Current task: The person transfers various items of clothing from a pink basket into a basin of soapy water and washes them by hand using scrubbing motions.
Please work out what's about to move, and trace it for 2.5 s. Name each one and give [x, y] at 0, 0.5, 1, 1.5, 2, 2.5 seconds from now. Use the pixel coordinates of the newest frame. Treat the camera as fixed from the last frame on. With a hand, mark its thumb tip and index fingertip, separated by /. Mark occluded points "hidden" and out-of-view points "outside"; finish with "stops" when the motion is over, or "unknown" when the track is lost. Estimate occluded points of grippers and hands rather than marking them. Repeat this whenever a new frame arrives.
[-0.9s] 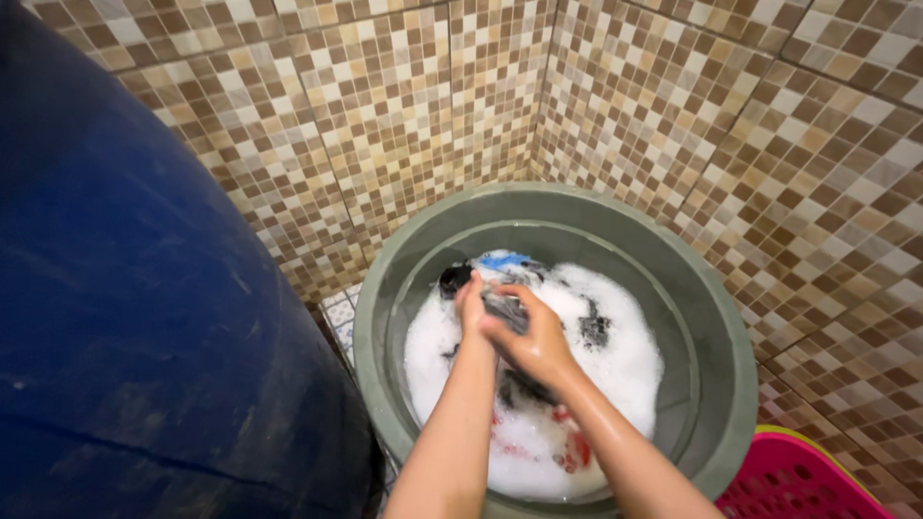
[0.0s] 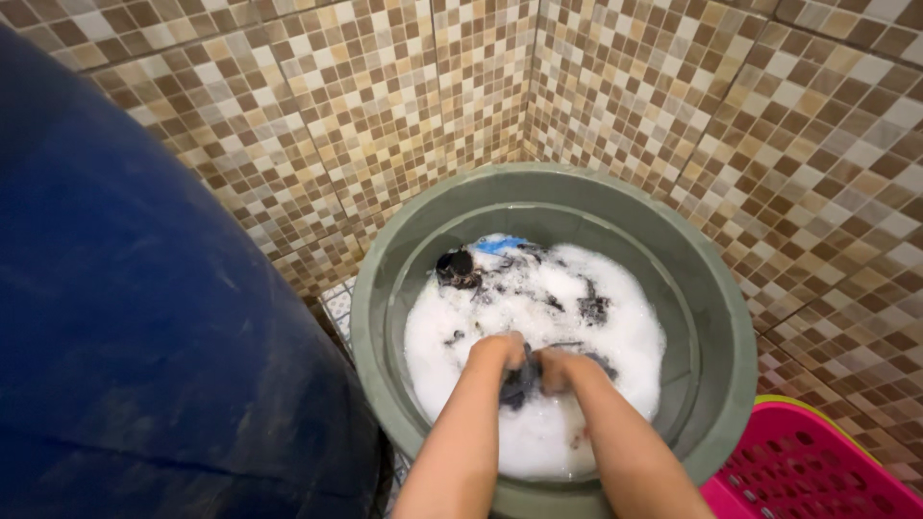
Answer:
dark grey wet garment: [521, 378] [545, 260] [513, 273] [545, 264] [518, 297] [500, 285]
left hand: [514, 364]/[513, 361] [500, 256]/[561, 320] [515, 257]/[508, 222] [556, 258]/[558, 253] [498, 279]/[531, 283] [496, 264]/[505, 272]
right hand: [548, 393]/[532, 374] [555, 273]/[565, 240] [524, 260]/[526, 238] [565, 251]/[534, 253] [507, 285]/[522, 275] [491, 283]/[501, 276]

